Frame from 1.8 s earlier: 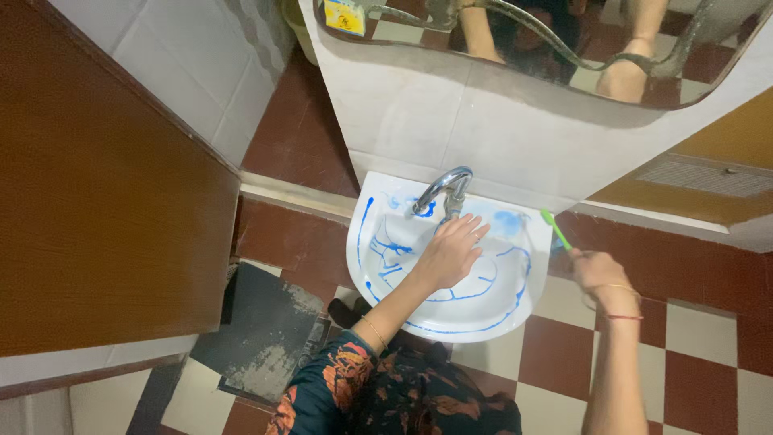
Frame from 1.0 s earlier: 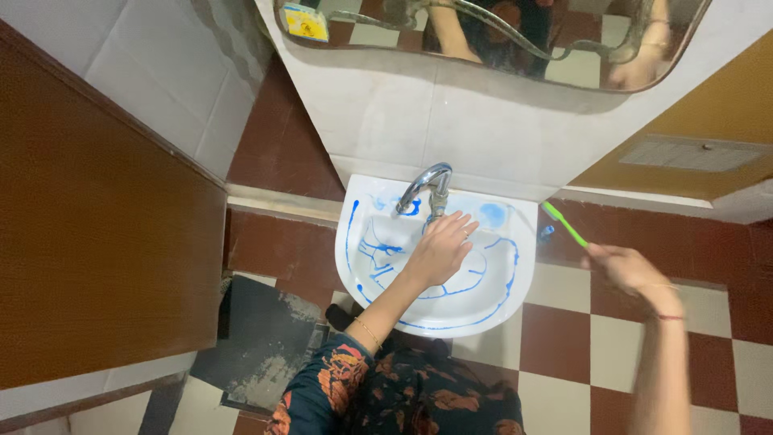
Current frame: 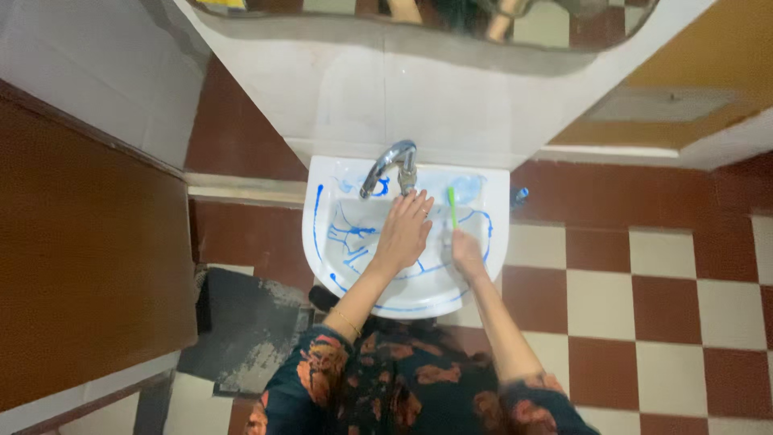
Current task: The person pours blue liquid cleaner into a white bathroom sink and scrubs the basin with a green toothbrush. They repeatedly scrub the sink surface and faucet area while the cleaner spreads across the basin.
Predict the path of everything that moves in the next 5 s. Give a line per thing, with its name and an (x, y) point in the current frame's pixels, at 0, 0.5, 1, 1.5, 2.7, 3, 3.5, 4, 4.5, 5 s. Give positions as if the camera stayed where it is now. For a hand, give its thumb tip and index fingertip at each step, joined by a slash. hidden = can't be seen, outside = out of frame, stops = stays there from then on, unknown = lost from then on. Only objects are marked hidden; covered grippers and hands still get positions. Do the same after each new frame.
green toothbrush: (453, 209) (463, 195) (479, 203) (478, 210) (479, 213) (478, 210) (500, 199) (463, 190) (425, 186) (424, 194)
right hand: (458, 225)/(456, 234) (464, 212)/(464, 223) (475, 219)/(475, 228) (484, 224)/(485, 235) (484, 239)/(487, 243) (485, 226)/(486, 239) (501, 218)/(498, 230) (459, 210)/(458, 215) (430, 215)/(431, 211) (426, 223)/(428, 221)

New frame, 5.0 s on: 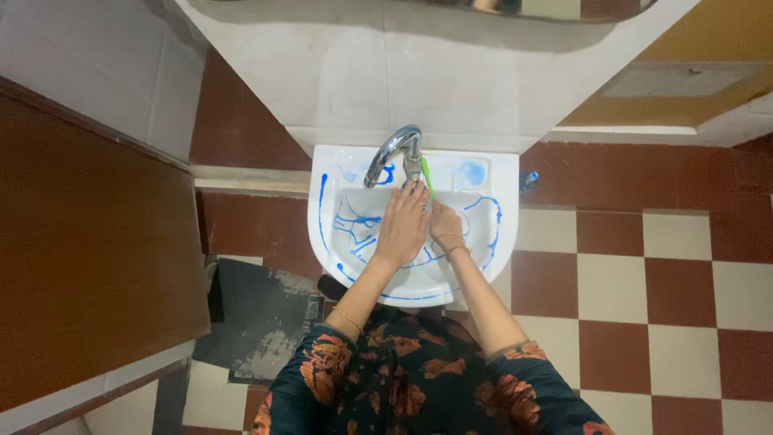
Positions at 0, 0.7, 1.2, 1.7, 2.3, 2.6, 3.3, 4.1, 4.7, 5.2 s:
green toothbrush: (429, 180) (458, 194) (446, 197) (429, 193) (442, 177) (458, 182) (461, 184) (471, 180) (495, 167) (505, 173)
left hand: (428, 213)/(427, 188) (429, 216)/(428, 189) (427, 217)/(425, 192) (425, 219)/(423, 193) (418, 217)/(414, 190) (420, 217)/(416, 190) (426, 216)/(423, 190) (438, 216)/(435, 190) (455, 212)/(456, 189) (471, 197)/(467, 170)
right hand: (431, 209)/(433, 207) (456, 216)/(453, 221) (442, 221)/(441, 224) (433, 217)/(431, 218) (451, 201)/(451, 214) (463, 203)/(463, 211) (466, 204)/(466, 212) (473, 203)/(475, 210) (516, 185)/(520, 191) (523, 182)/(523, 182)

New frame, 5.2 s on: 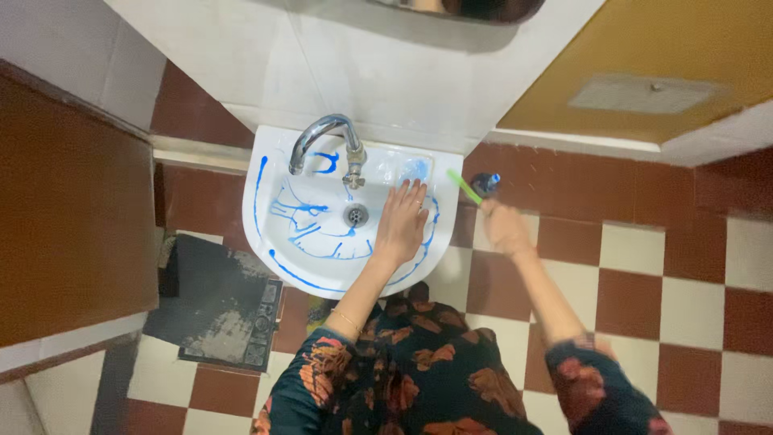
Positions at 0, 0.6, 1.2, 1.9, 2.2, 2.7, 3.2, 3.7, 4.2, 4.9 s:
green toothbrush: (467, 190) (465, 171) (470, 209) (475, 199) (453, 186) (477, 176) (455, 195) (450, 177) (476, 158) (444, 183)
right hand: (483, 201)/(484, 201) (483, 191)/(484, 193) (484, 217)/(486, 218) (493, 215)/(494, 215) (478, 203)/(480, 203) (495, 197)/(494, 194) (477, 199)/(480, 204) (472, 191)/(476, 192) (498, 167)/(502, 174) (473, 189)/(476, 192)

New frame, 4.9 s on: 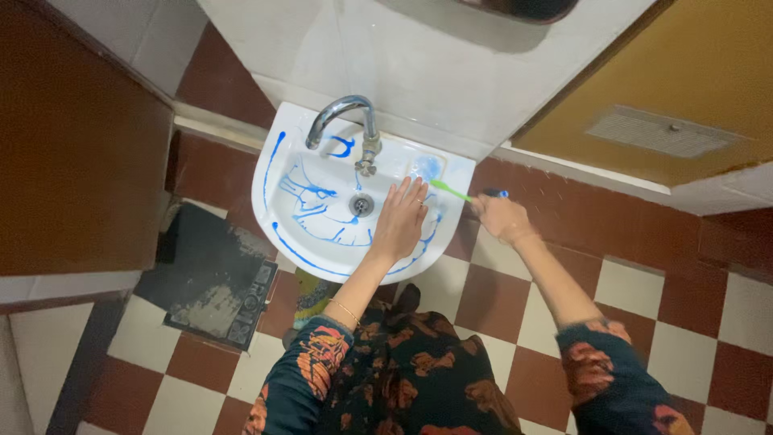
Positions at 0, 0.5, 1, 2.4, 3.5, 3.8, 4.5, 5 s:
green toothbrush: (453, 192) (472, 184) (478, 173) (396, 183) (402, 171) (403, 171) (398, 168) (404, 172)
left hand: (424, 208)/(424, 183) (422, 210)/(423, 186) (418, 211)/(418, 188) (343, 157)/(329, 141) (360, 187)/(355, 182) (364, 188)/(359, 174) (366, 192)/(363, 172) (365, 192)/(365, 174)
right hand: (480, 203)/(482, 207) (488, 198)/(488, 201) (493, 193)/(496, 195) (413, 190)/(425, 205) (419, 176)/(432, 188) (415, 175)/(429, 189) (413, 173)/(428, 188) (419, 176)/(432, 191)

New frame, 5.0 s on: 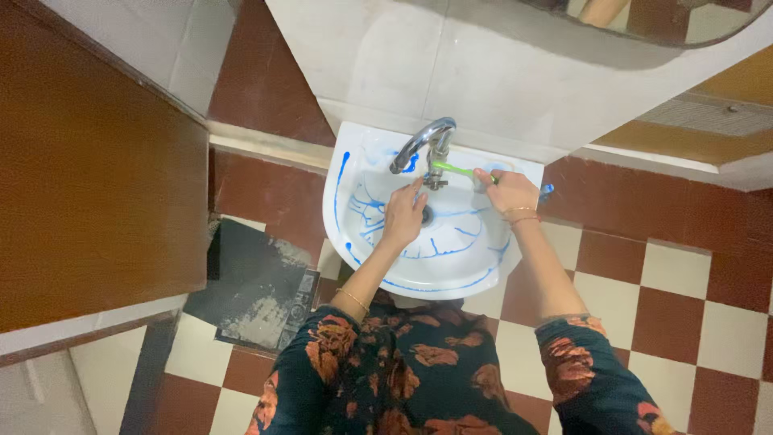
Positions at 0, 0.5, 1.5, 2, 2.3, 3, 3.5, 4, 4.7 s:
green toothbrush: (459, 170) (478, 182) (453, 172) (462, 186) (436, 202) (437, 190) (435, 193) (436, 203) (449, 201)
left hand: (424, 195)/(421, 177) (423, 194)/(419, 176) (427, 201)/(423, 175) (419, 198)/(416, 175) (414, 203)/(418, 176) (411, 212)/(420, 176) stops
right hand: (477, 173)/(487, 186) (493, 188)/(505, 194) (471, 179)/(486, 186) (474, 201)/(466, 216) (434, 214)/(427, 226) (433, 204)/(431, 219) (432, 206)/(429, 220) (433, 216)/(430, 231) (452, 226)/(453, 234)

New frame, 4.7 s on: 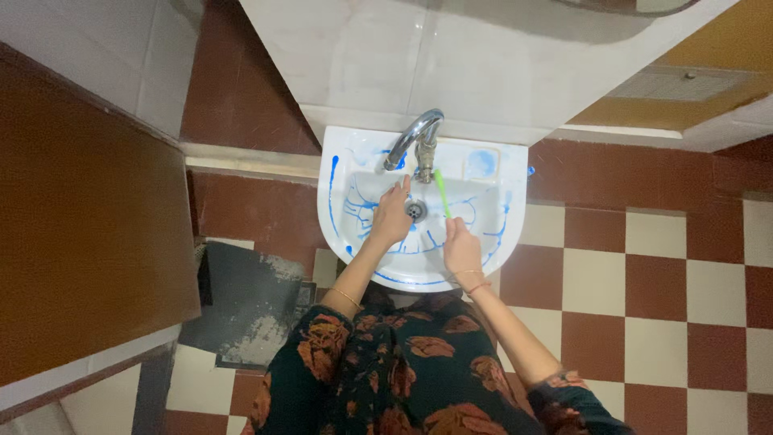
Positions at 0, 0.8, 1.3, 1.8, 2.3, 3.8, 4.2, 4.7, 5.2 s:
green toothbrush: (443, 197) (441, 200) (445, 174) (451, 178) (451, 182) (462, 187) (454, 193) (448, 194) (433, 180)
right hand: (450, 221)/(452, 228) (448, 225)/(450, 226) (456, 177)/(474, 184) (456, 180)/(479, 182) (456, 185)/(478, 188) (475, 191)/(474, 186) (472, 194)/(473, 190) (470, 194)/(472, 194) (444, 199)/(451, 202)

